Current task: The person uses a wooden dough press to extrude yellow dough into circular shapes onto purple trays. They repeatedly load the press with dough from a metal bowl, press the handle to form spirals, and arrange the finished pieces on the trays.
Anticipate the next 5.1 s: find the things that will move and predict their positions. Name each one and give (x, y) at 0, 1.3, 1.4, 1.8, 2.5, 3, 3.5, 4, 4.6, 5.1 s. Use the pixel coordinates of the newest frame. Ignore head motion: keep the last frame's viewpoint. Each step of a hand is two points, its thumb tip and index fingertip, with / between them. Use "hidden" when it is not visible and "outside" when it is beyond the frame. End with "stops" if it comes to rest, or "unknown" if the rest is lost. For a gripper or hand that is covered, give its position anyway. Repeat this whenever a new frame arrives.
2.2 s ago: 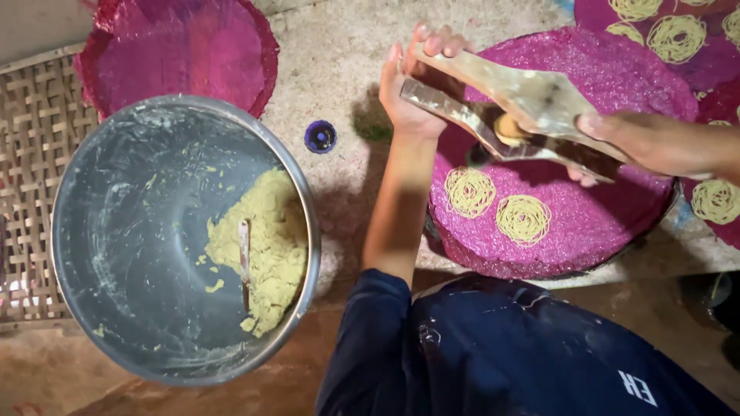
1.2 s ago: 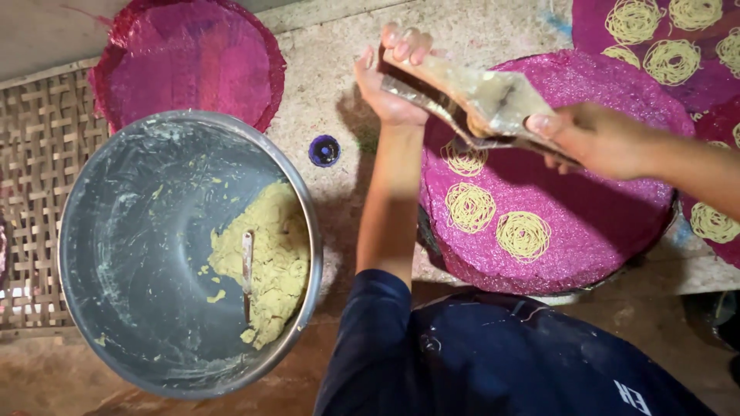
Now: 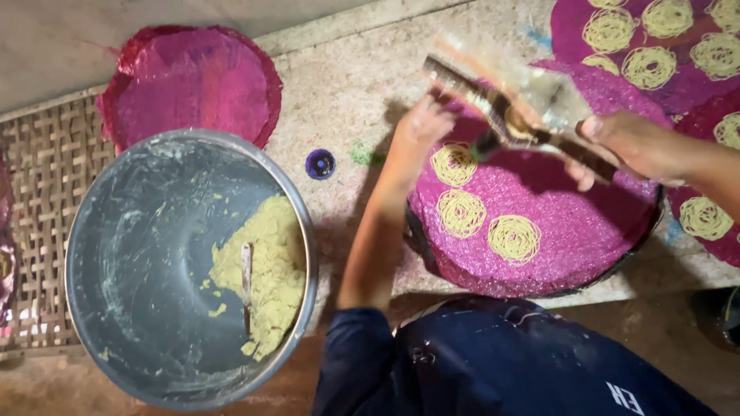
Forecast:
wooden dough press: (526, 113) (499, 62) (493, 64) (501, 56) (563, 61) (556, 63) (548, 55) (563, 54) (569, 34) outside
left hand: (431, 100)/(442, 81) (401, 12)/(417, 16) (396, 14)/(411, 17) (398, 8)/(417, 4) (495, 103)/(475, 67) outside/(478, 13) outside/(468, 6) outside/(477, 10) (501, 14)/(541, 52) (492, 67)/(492, 13)
right hand: (576, 125)/(575, 162) (555, 66)/(573, 104) (547, 69)/(562, 105) (553, 56)/(573, 94) (619, 66)/(615, 114) (610, 72)/(604, 100) (602, 59)/(600, 84) (612, 55)/(624, 96) (623, 51)/(625, 63) (636, 27)/(666, 2)

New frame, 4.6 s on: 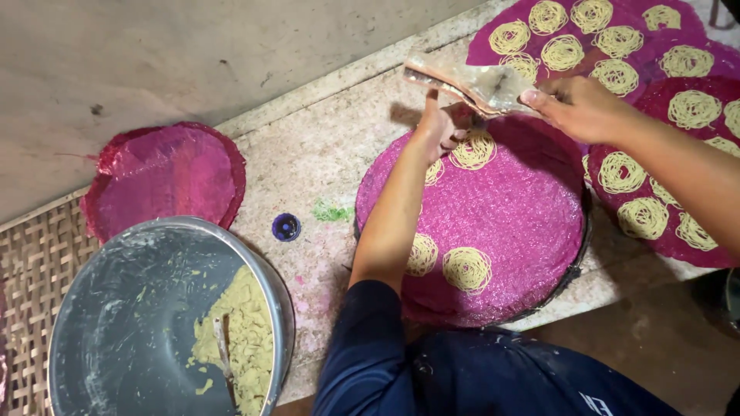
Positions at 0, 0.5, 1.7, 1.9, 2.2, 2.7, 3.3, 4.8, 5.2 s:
wooden dough press: (486, 90) (495, 56) (232, 377) (196, 378) (143, 400) (148, 393) (126, 395) (131, 345) (141, 331)
flat wooden spatula: (224, 358) (224, 358) hidden hidden hidden (291, 340) (295, 342) (264, 333) (247, 313)
left hand: (431, 82)/(474, 106) (430, 123)/(422, 82) outside/(211, 401) (224, 415)/(232, 390) (169, 401)/(119, 395) (182, 389)/(128, 389) (163, 384)/(89, 391) (170, 339)/(88, 336) (169, 334)/(82, 334)
right hand: (528, 98)/(539, 106) (524, 81)/(547, 58) (253, 295)/(238, 302) (207, 295)/(166, 299) (267, 336)/(248, 334) (297, 345)/(281, 337) (300, 344)/(296, 337) (281, 345)/(253, 329) (265, 331)/(248, 312)

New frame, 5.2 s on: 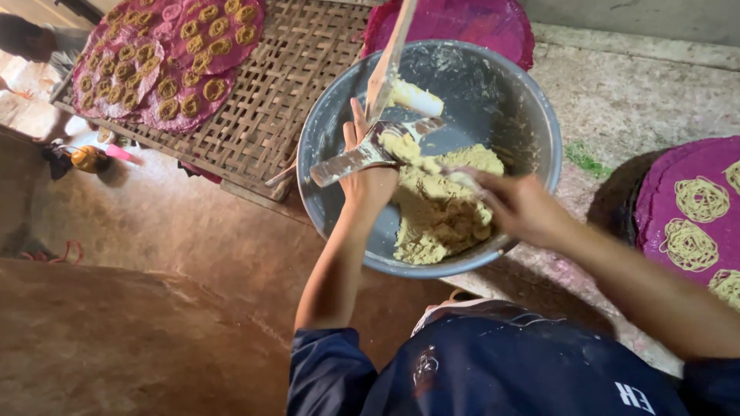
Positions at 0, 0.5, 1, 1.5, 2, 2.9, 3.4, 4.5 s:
wooden dough press: (382, 129) (429, 166) (436, 167) (373, 133) (523, 161) outside outside outside
flat wooden spatula: (457, 178) (506, 165) (508, 172) (434, 185) (450, 179) (479, 168) stops
left hand: (394, 149)/(347, 98) (444, 189)/(430, 141) (440, 194)/(432, 136) (385, 155)/(329, 113) (494, 211)/(500, 183) outside outside outside
right hand: (482, 201)/(467, 177) (487, 188)/(480, 178) (476, 192)/(475, 182) (455, 201)/(442, 174) (650, 147)/(605, 76) outside outside outside

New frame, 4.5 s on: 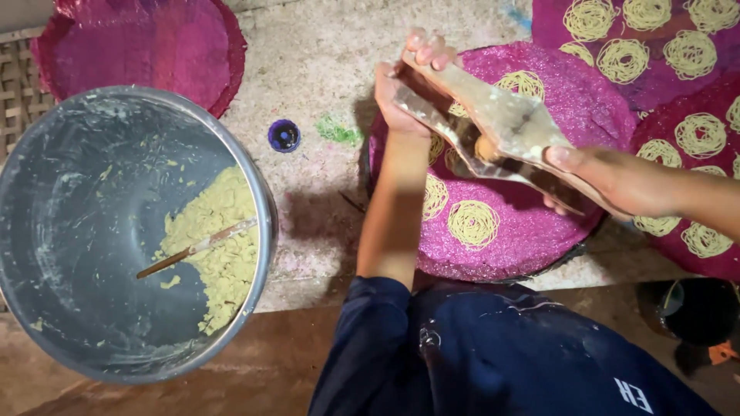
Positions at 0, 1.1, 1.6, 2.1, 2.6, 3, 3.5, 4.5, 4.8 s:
wooden dough press: (503, 136) (512, 106) (553, 110) (545, 103) (544, 100) (550, 90) (566, 74) (593, 163) (560, 164)
left hand: (391, 64)/(411, 51) (438, 87)/(462, 106) (442, 94)/(468, 71) (451, 23)/(473, 24) (442, 15)/(463, 15) (444, 4)/(465, 4) outside (473, 76)/(533, 67) (463, 86)/(483, 102)
right hand: (557, 152)/(557, 195) (571, 122)/(559, 149) (620, 134)/(583, 175) (597, 127)/(593, 169) (596, 114)/(599, 163) (601, 103)/(605, 152) (616, 95)/(615, 137) (644, 174)/(616, 214) (610, 175)/(612, 216)

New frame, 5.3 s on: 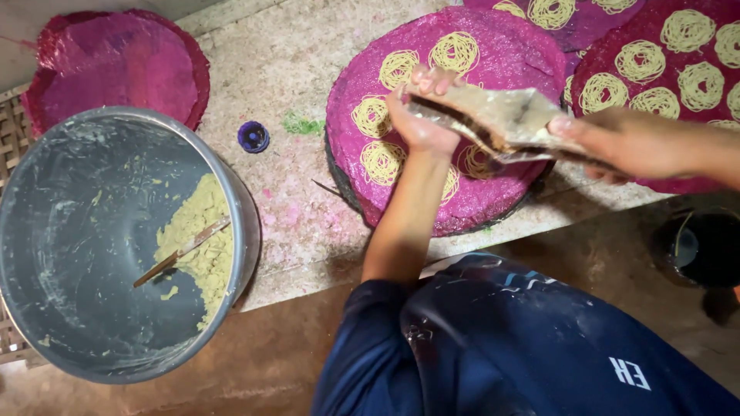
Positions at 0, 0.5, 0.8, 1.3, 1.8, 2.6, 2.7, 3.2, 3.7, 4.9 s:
wooden dough press: (503, 125) (509, 112) (486, 112) (510, 95) (525, 72) (504, 81) (495, 76) (497, 66) (504, 42) (506, 72)
left hand: (398, 80)/(416, 88) (401, 69)/(415, 76) (381, 64)/(398, 70) (413, 67)/(453, 60) (445, 130)/(443, 105) (403, 43)/(426, 56) (393, 37)/(419, 48) (392, 24)/(414, 36) (410, 18)/(446, 6) (337, 244)/(327, 222)
right hand: (553, 125)/(576, 157) (557, 115)/(585, 144) (533, 116)/(559, 151) (567, 102)/(588, 136) (584, 91)/(593, 129) (553, 82)/(565, 100) (548, 79)/(562, 102) (559, 63)/(568, 84) (571, 50)/(575, 60) (491, 164)/(498, 155)

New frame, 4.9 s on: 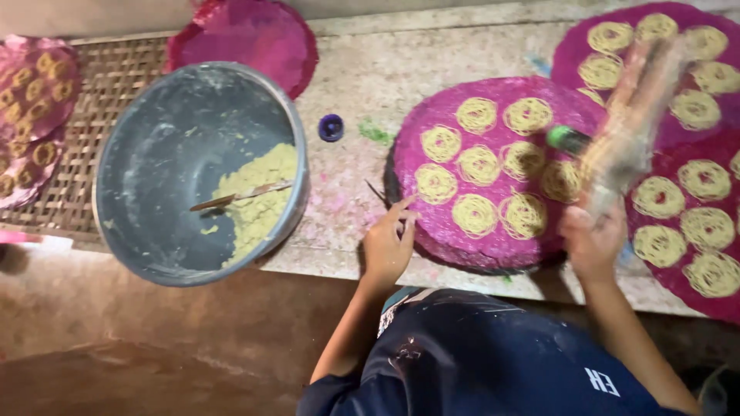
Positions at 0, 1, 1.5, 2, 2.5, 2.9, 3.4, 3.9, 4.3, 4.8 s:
wooden dough press: (619, 136) (335, 117) (335, 117) (335, 117) (335, 117) (335, 117) (335, 117) (335, 117) (374, 128) (418, 71)
round purple mesh tray sheet: (495, 168) (495, 168) (491, 158) (491, 160) (516, 159) (670, 169) outside outside hidden hidden
left hand: (411, 221)/(411, 198) (373, 172)/(375, 166) (398, 136)/(396, 125) (410, 133)/(409, 121) (458, 120)/(447, 112) (594, 97)/(588, 95) (688, 136)/(691, 116) (395, 201)/(388, 183) (369, 239)/(359, 220) (359, 240)/(358, 207)
right hand: (577, 208)/(586, 203) (410, 121)/(413, 101) (561, 188)/(583, 182) (604, 180)/(615, 179) (622, 191)/(629, 189) outside outside (609, 161)/(620, 145) (381, 156)/(393, 132) (422, 115)/(428, 103)

